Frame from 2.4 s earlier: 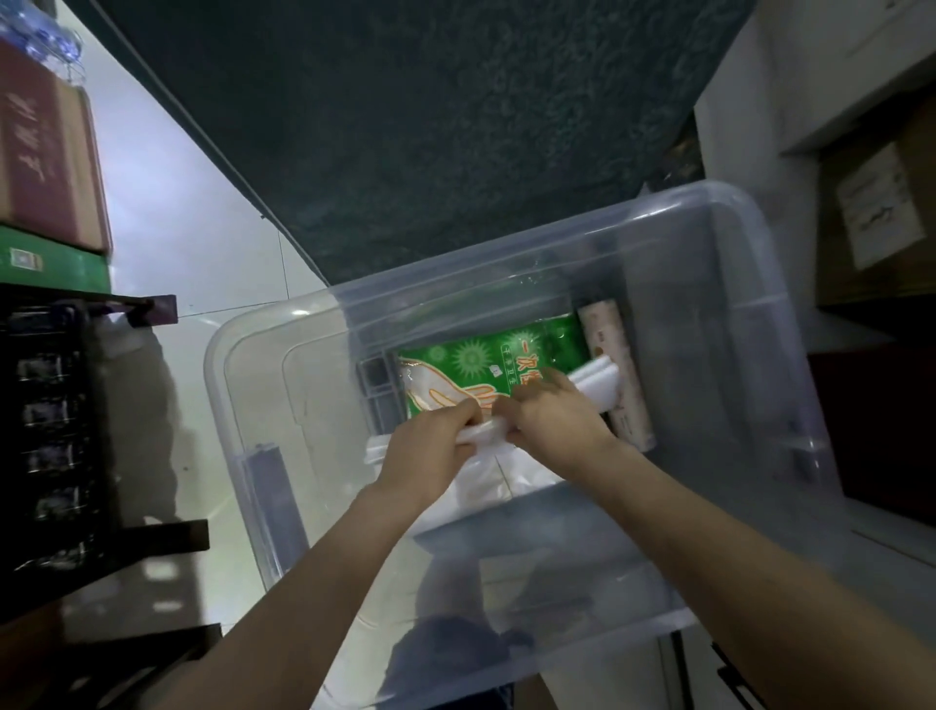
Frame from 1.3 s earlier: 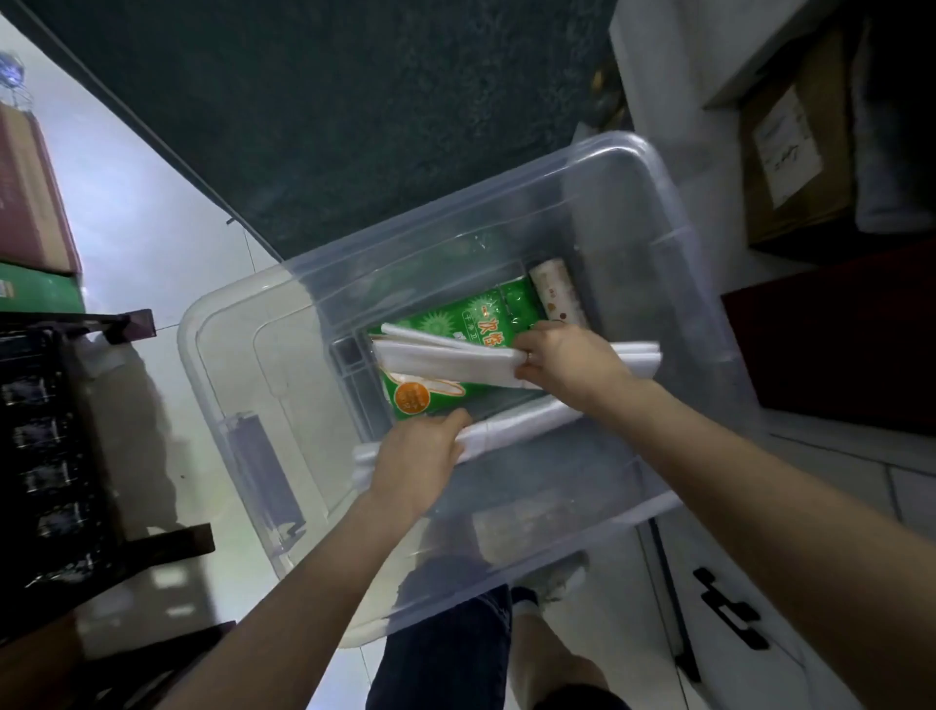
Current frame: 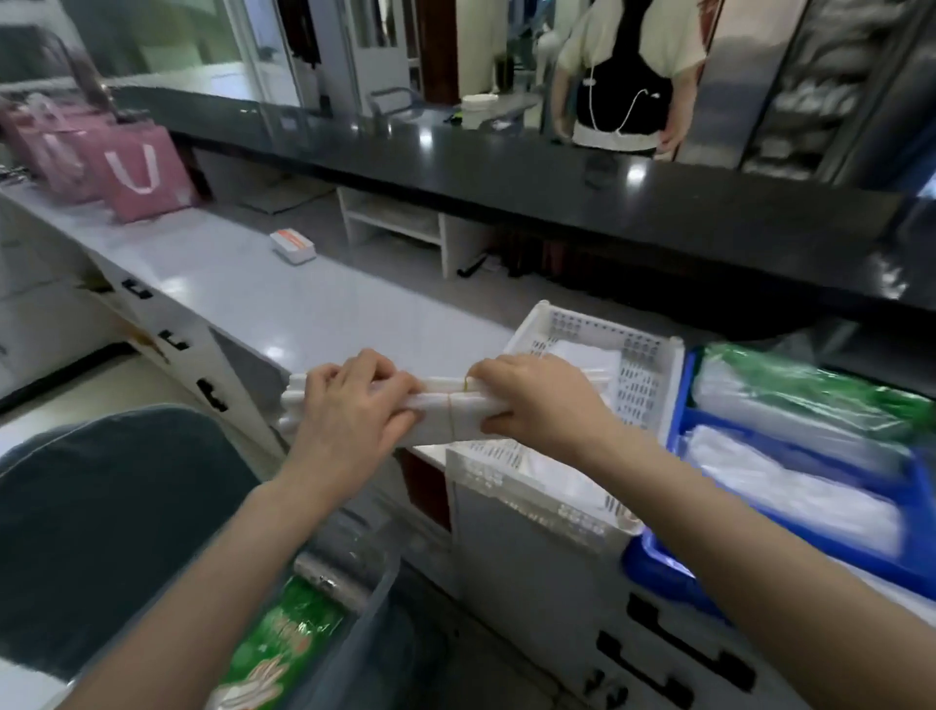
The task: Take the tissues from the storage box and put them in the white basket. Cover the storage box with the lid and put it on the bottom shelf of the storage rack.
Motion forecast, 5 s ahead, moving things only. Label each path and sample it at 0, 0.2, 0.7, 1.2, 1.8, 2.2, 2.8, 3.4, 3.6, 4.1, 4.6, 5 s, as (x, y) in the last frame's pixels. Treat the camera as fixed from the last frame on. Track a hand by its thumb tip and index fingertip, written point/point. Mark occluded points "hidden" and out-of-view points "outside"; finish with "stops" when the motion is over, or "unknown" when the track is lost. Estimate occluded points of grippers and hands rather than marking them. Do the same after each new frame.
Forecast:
white tissue bundle: (443, 419) (548, 397) (574, 385) (562, 405) (539, 411) (536, 407) (536, 392) stops
white tissue bundle: (450, 392) (568, 374) (602, 362) (589, 394) (604, 430) (607, 423) stops
clear plastic storage box: (300, 615) (300, 615) (300, 615) (300, 615) (300, 615) (300, 615) (300, 615) (264, 651) (280, 652) (291, 667) (295, 697) outside
left hand: (414, 407)/(412, 390) (515, 402)/(516, 338) (579, 384)/(581, 347) (578, 382)/(562, 389) (522, 391)/(546, 359) (564, 417)/(566, 382) (386, 451)/(386, 431) outside outside outside outside outside
right hand: (484, 421)/(474, 379) (584, 391)/(567, 357) (624, 358)/(605, 324) (578, 394)/(591, 370) (617, 420)/(608, 395) (596, 403)/(617, 380) (428, 445)/(422, 412) (303, 555)/(296, 523) (298, 538)/(287, 506) (319, 524)/(299, 501) (342, 560)/(329, 538) (438, 642)/(414, 597)

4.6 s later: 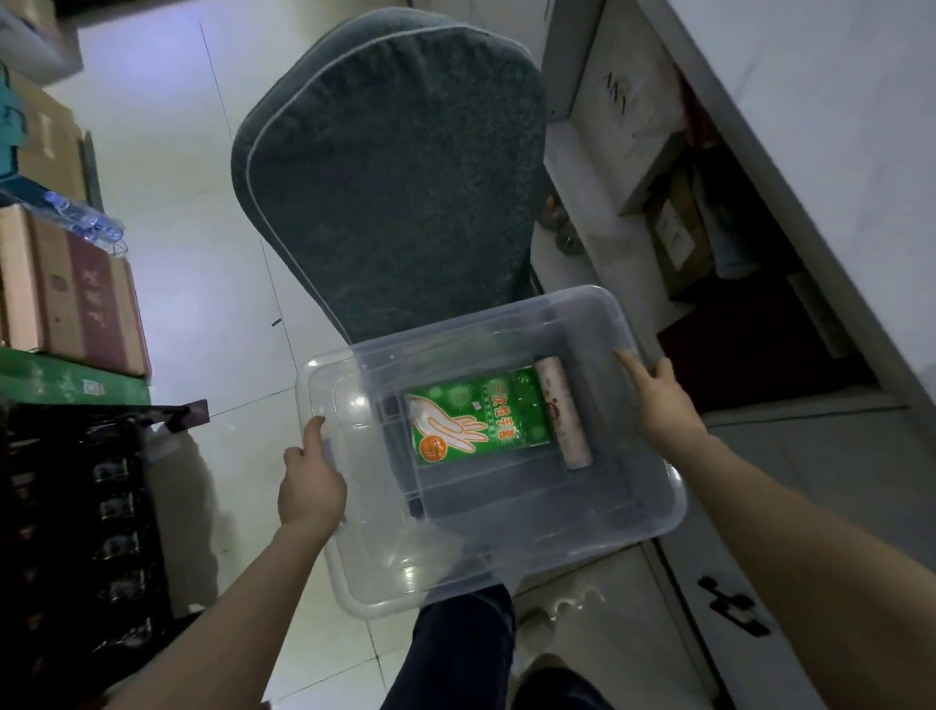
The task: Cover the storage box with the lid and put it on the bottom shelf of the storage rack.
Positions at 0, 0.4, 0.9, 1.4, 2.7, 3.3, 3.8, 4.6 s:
clear plastic storage box: (487, 442) (536, 585) outside outside hidden outside outside outside
left hand: (323, 462)/(318, 419) (334, 552)/(338, 493) outside outside unknown
right hand: (628, 391)/(618, 354) (775, 603)/(772, 538) outside unknown

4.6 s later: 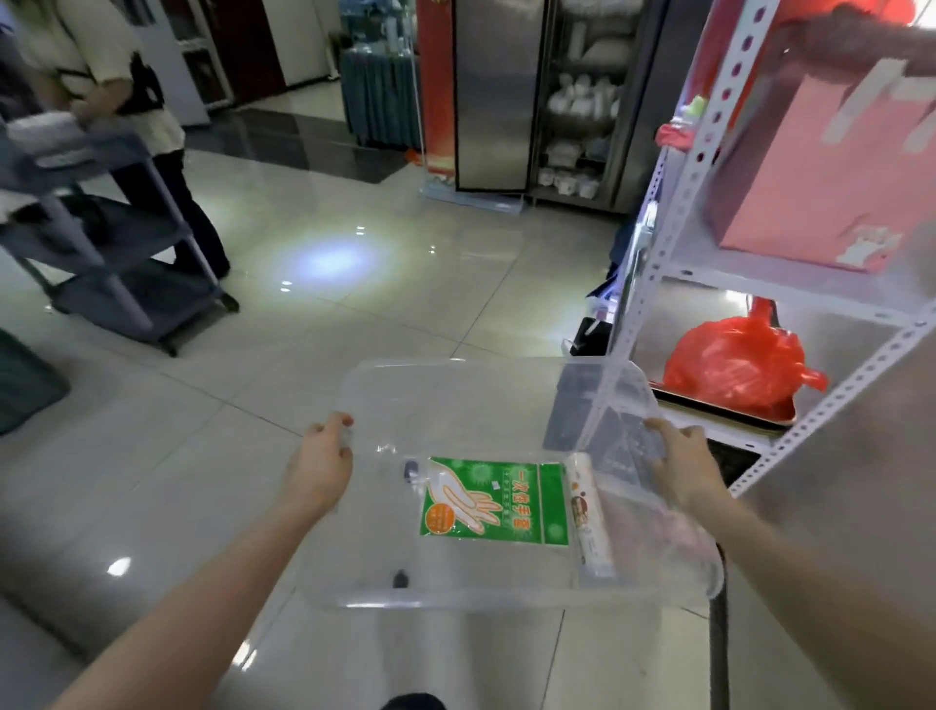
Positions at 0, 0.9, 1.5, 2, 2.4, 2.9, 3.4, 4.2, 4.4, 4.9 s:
clear plastic storage box: (505, 486) (474, 278) (507, 239) (527, 260) (534, 313) (538, 342) stops
clear plastic lid: hidden hidden hidden (608, 335) (608, 335) (608, 335) (607, 335) (565, 311) (554, 305) (545, 298)
left hand: (341, 452)/(346, 424) (409, 225)/(413, 219) (475, 193)/(483, 189) (521, 214)/(531, 211) (537, 271)/(547, 272) (551, 306)/(559, 305) (574, 302)/(583, 302) (571, 276)/(583, 277) (564, 272)/(579, 272) (560, 260)/(577, 261)
right hand: (647, 455)/(644, 422) (557, 275)/(558, 259) (557, 250)/(570, 242) (548, 285)/(566, 281) (537, 339)/(553, 338) (531, 367)/(546, 367) (575, 327)/(583, 336) (544, 308)/(544, 304) (527, 306)/(529, 301) (510, 302)/(516, 302)

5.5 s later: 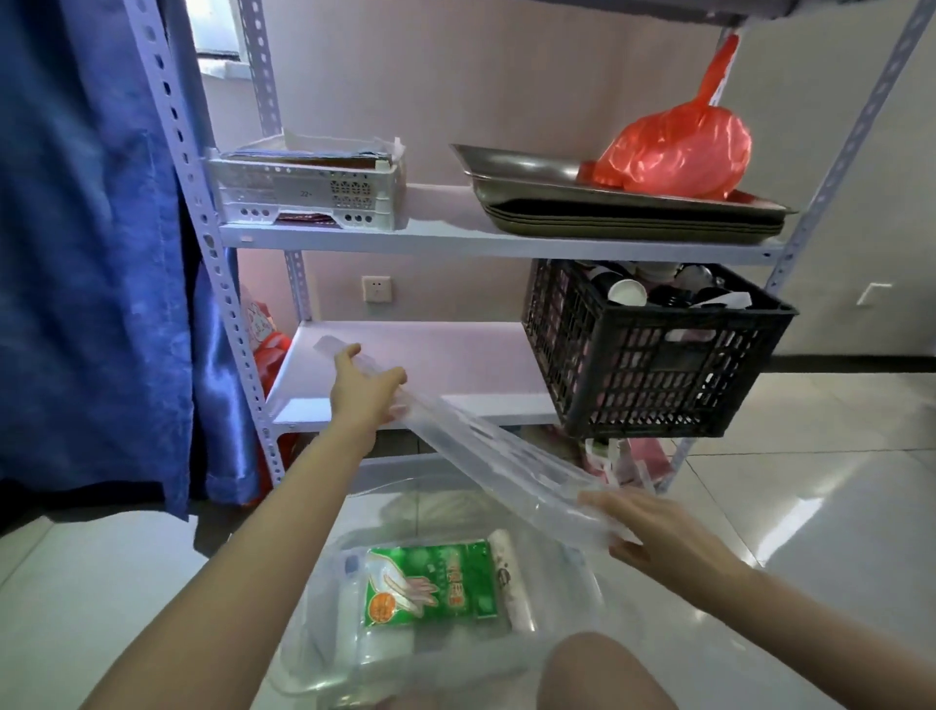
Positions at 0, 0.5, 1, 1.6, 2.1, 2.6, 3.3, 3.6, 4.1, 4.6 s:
clear plastic storage box: (439, 578) (439, 578) (439, 578) (439, 578) (439, 578) (439, 578) (439, 578) (434, 569) (429, 583) (431, 492)
clear plastic lid: (468, 447) (428, 499) (428, 529) (437, 545) (437, 545) (429, 546) (431, 548) (432, 544) (426, 556) (428, 459)
left hand: (401, 375)/(361, 344) (303, 531)/(228, 510) (266, 566)/(231, 579) (300, 590)/(274, 579) (294, 590)/(276, 575) (290, 566)/(267, 555) (297, 560)/(273, 579) (290, 557)/(274, 570) (285, 615)/(253, 594) (248, 500)/(241, 470)
right hand: (600, 552)/(578, 503) (566, 531)/(574, 469) (561, 516)/(565, 495) (553, 513)/(553, 514) (559, 525)/(557, 511) (553, 506)/(559, 504) (547, 513)/(557, 510) (549, 511)/(551, 507) (551, 535)/(561, 501) (577, 438)/(588, 407)

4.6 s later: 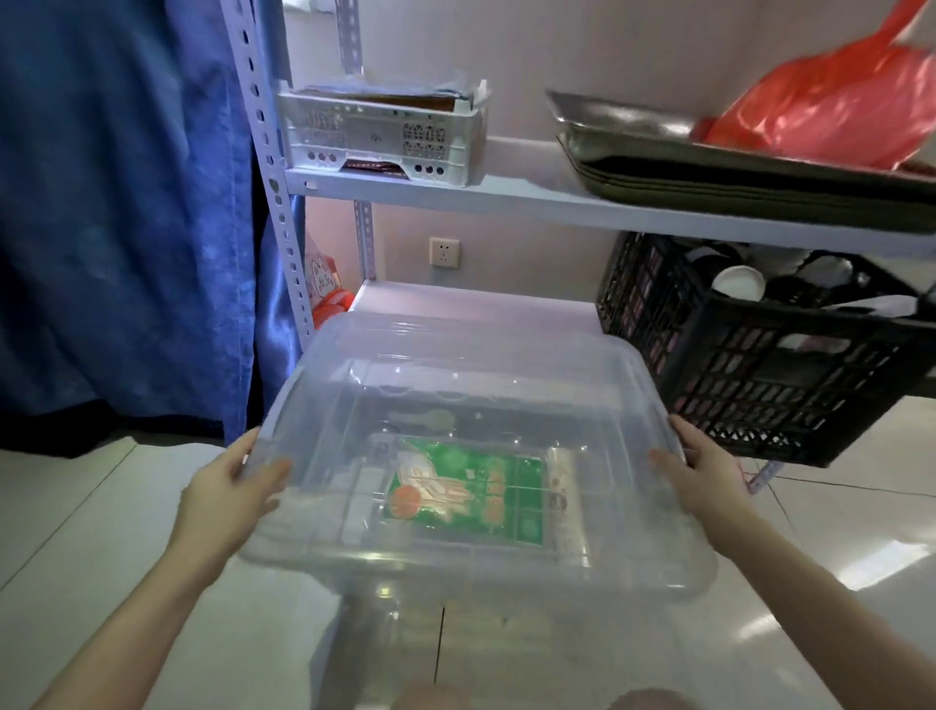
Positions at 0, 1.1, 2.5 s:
clear plastic storage box: (475, 483) (513, 326) (513, 232)
clear plastic lid: (475, 447) (511, 280) (510, 208)
left hand: (286, 463)/(282, 432) (407, 298)/(392, 276) (428, 214)/(424, 195)
right hand: (651, 450)/(669, 415) (627, 285)/(632, 269) (608, 222)/(597, 221)

